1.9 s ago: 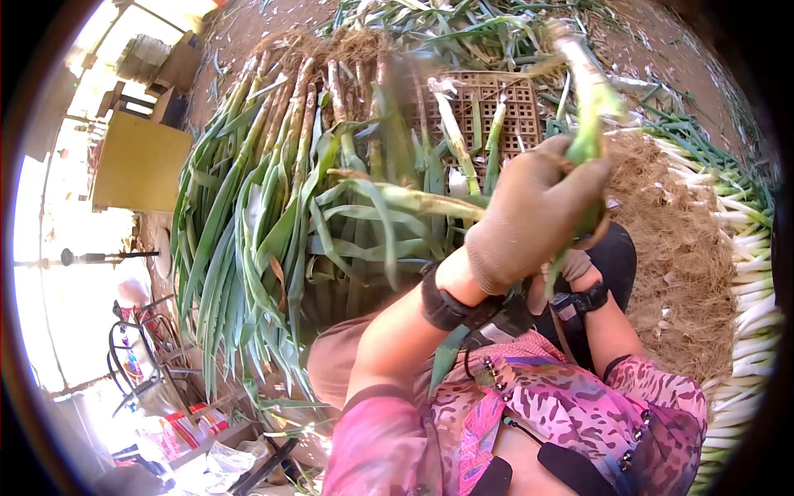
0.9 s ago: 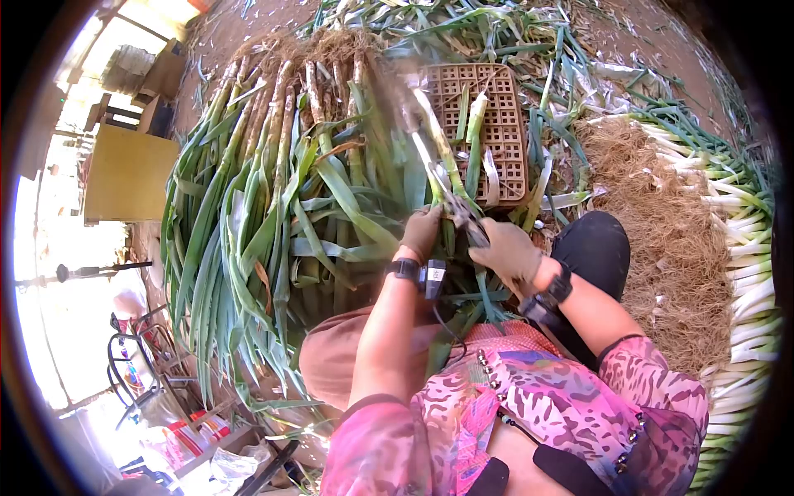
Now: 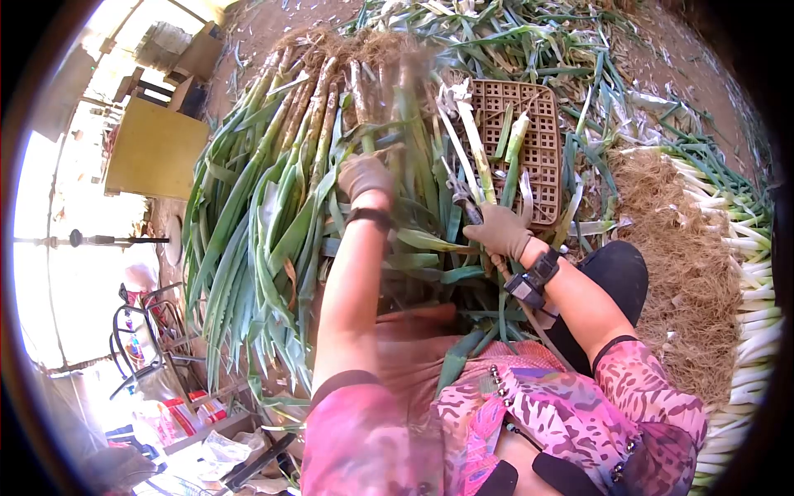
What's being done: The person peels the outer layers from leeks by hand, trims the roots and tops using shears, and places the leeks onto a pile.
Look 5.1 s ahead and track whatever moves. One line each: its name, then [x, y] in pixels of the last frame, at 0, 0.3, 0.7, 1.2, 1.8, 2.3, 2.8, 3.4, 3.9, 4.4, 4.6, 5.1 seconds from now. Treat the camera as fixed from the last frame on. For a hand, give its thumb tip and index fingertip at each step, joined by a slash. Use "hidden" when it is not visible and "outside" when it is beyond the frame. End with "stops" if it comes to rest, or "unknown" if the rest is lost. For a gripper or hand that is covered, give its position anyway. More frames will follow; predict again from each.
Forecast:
metal air gun with hose: [466, 205] [483, 211] [489, 255] [479, 219] [498, 226] [463, 146] [493, 185] [494, 178] [483, 179] [498, 216] [521, 234] [565, 268]
leek with green leaves: [367, 146] [420, 167] [426, 160] [456, 194] [468, 195] [472, 198] [487, 186] stops
bunch of unpeeled leeks: [292, 186] [292, 186] [292, 186] [292, 186] [292, 186] [292, 186] [292, 186] [300, 177] [323, 173] [398, 184] [401, 182] hidden
long leek: hidden hidden hidden hidden hidden hidden hidden hidden hidden hidden [420, 179] [466, 187]
left hand: [389, 162]/[366, 165] [430, 198]/[416, 190] [434, 178]/[427, 182] [473, 233]/[457, 213] [487, 255]/[467, 242] [498, 271]/[480, 253] [273, 144]/[254, 148] [279, 168]/[275, 183] [310, 178]/[314, 182] [377, 177]/[348, 170] [373, 151]/[339, 139] [464, 206]/[430, 189]
right hand: [468, 229]/[485, 219] [483, 238]/[495, 229] [493, 290]/[502, 270] [480, 242]/[492, 227] [501, 257]/[518, 241] [470, 173]/[484, 167] [489, 207]/[508, 196] [490, 203]/[496, 202] [482, 203]/[490, 204] [492, 238]/[507, 235] [516, 259]/[526, 257] [557, 299]/[560, 298]

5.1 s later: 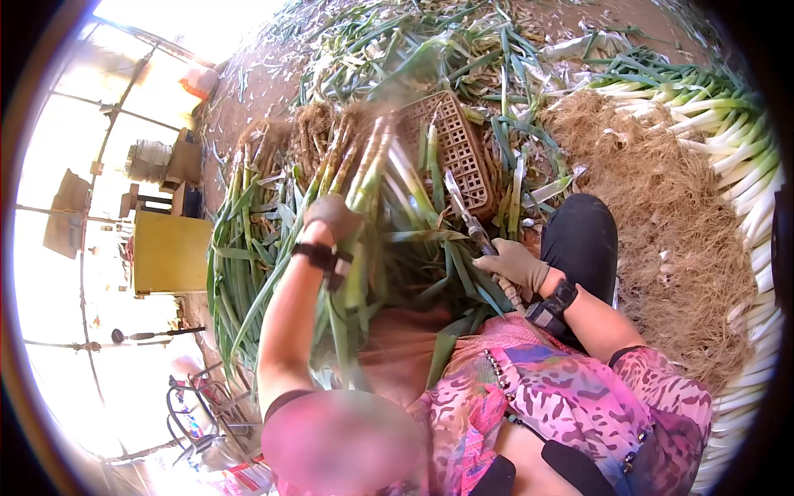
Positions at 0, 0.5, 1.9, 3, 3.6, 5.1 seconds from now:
metal air gun with hose: [478, 233] [460, 209] [473, 234] [462, 197] [448, 178] [444, 232]
long leek: [362, 205] [423, 219] [434, 229] [433, 230] [437, 226] [431, 223]
long leek: hidden [383, 228] [383, 228] [383, 228] [383, 228] [416, 219]
left hand: [364, 218]/[343, 216] [431, 239]/[404, 216] [441, 246]/[418, 229] [441, 239]/[434, 241] [447, 237]/[438, 228] [432, 243]/[413, 236]
right hand: [477, 262]/[490, 261] [439, 222]/[448, 224] [471, 257]/[486, 260] [453, 211]/[469, 213] [439, 189]/[456, 180] [446, 256]/[462, 253]

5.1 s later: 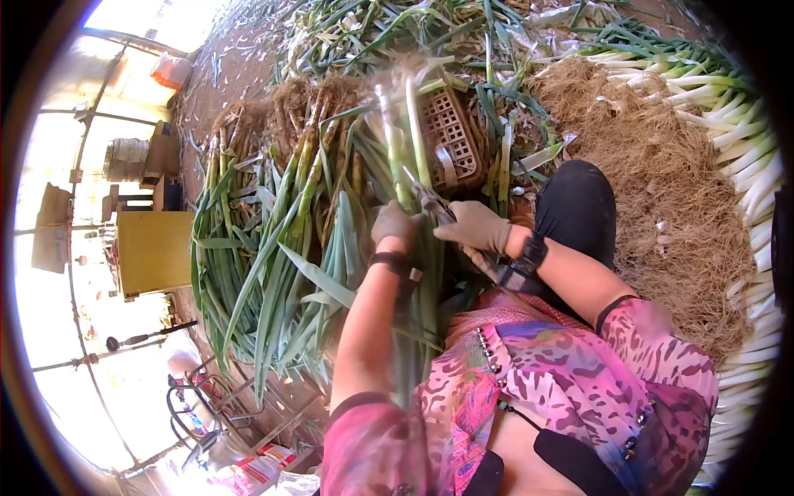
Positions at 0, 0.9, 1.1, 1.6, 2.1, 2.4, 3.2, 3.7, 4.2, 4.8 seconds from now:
metal air gun with hose: [434, 205] [421, 159] [427, 161] [447, 207] [440, 200] [445, 228] [437, 211] [422, 162] [417, 157] [447, 204]
long leek: [403, 192] [411, 209] [412, 209] [401, 204] stops
leek with green leaves: [309, 205] [309, 205] [309, 205] [306, 194] [346, 175] [392, 183] [396, 194] [402, 204] [410, 204] [398, 208]
left hand: [420, 217]/[400, 210] [432, 242]/[419, 236] [420, 236]/[410, 232] [309, 203]/[297, 200] [352, 191]/[338, 195] [396, 206]/[384, 207] [404, 214]/[401, 218] [411, 225]/[412, 226] [421, 221]/[418, 219] [341, 204]/[332, 205]
right hand: [438, 230]/[454, 226] [424, 176]/[439, 169] [425, 187]/[446, 183] [449, 228]/[465, 217] [439, 223]/[449, 227] [453, 258]/[466, 256] [441, 237]/[455, 235] [417, 191]/[436, 193] [416, 185]/[436, 182] [446, 228]/[463, 225]

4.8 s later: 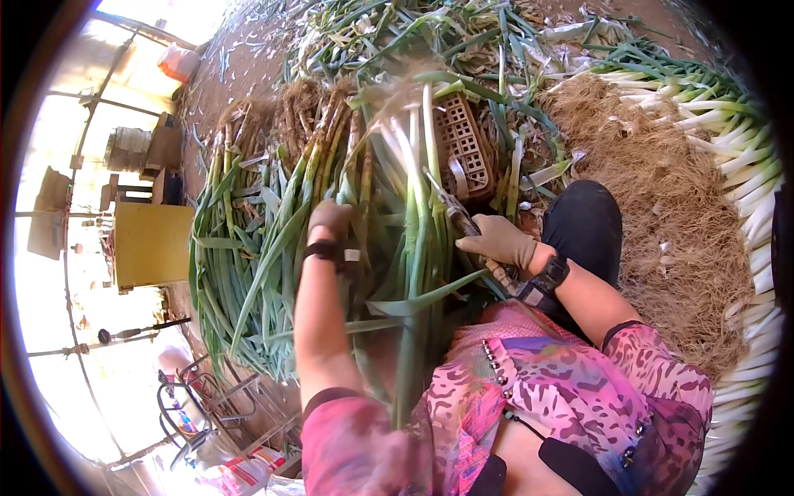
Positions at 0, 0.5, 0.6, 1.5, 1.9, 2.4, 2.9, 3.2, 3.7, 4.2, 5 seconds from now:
metal air gun with hose: [460, 218] [434, 246] [422, 253] [398, 189] [397, 172] [460, 172] [462, 185] [463, 192] stops
long leek: [437, 205] [437, 205] [437, 205] [437, 205] [437, 205] [437, 205] [437, 205] [417, 156] hidden hidden hidden
leek with green leaves: [344, 196] [366, 198] [368, 197] [354, 221] [352, 225] [343, 221] [372, 160] [394, 154] hidden hidden hidden
bunch of peeled leeks: hidden hidden hidden hidden hidden hidden hidden hidden [372, 183] [377, 233] [426, 239]
left hand: [350, 211]/[341, 212] [365, 213]/[359, 218] [367, 213]/[361, 217] [346, 236]/[351, 237] [344, 240]/[350, 240] [341, 232]/[336, 235] [384, 172]/[376, 180] [414, 168]/[402, 173] [365, 147]/[372, 152] [303, 193]/[304, 195] [449, 266]/[447, 240]
right hand: [461, 243]/[477, 241] [438, 281]/[454, 276] [434, 283]/[449, 274] [400, 210]/[422, 207] [389, 186]/[410, 195] [455, 204]/[477, 198] [416, 168]/[419, 163] [414, 152]/[406, 166] [390, 163]/[372, 160] [463, 156]/[451, 167] [400, 261]/[391, 226]

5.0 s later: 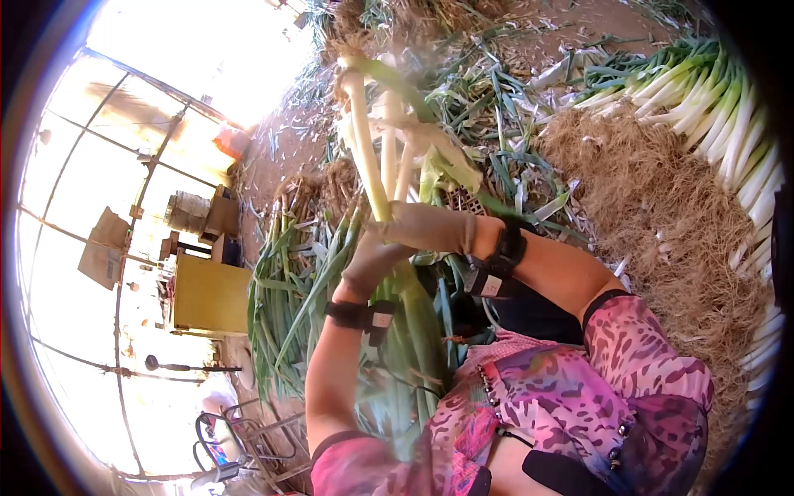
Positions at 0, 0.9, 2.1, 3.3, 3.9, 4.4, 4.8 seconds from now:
bunch of peeled leeks: [395, 229] [405, 281] [418, 271] [380, 283] [317, 277] [331, 264] [347, 284]
left hand: [412, 246]/[414, 235] [416, 300]/[419, 270] [429, 283]/[427, 276] [392, 294]/[393, 286] [324, 281]/[334, 277] [343, 264]/[337, 248] [361, 298]/[355, 263]
right hand: [373, 233]/[376, 225] [489, 38]/[485, 46] [451, 166]/[461, 153] [501, 89]/[507, 96] [410, 90]/[415, 50] [323, 201]/[316, 221] [325, 219]/[314, 224]

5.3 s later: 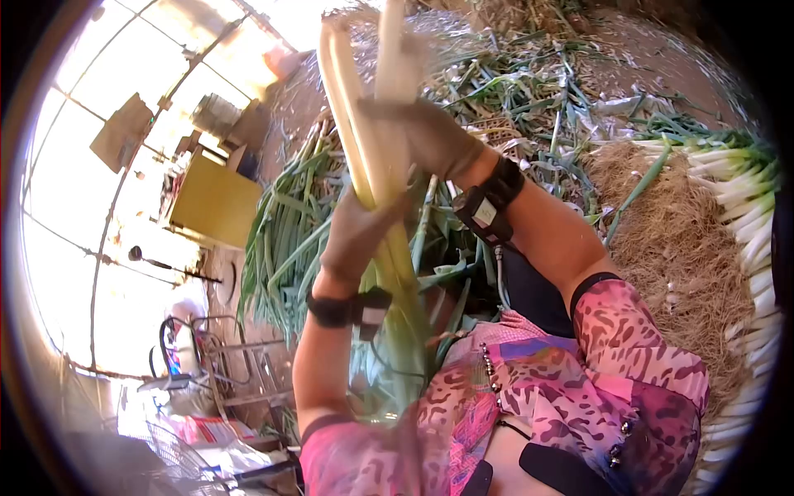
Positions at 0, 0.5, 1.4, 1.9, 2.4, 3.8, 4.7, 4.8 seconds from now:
bunch of peeled leeks: [385, 211] [312, 249] [102, 251] [475, 257] hidden hidden hidden hidden
left hand: [405, 208]/[402, 195] [301, 245]/[310, 218] [63, 212]/[66, 218] [481, 274]/[492, 261] [501, 7]/outside [501, 240]/[497, 241] [622, 285]/[621, 284] [599, 274]/[598, 273]
right hand: [370, 111]/[357, 116] [270, 101]/[266, 116] [357, 294]/[343, 275] [481, 254]/[484, 243] unknown

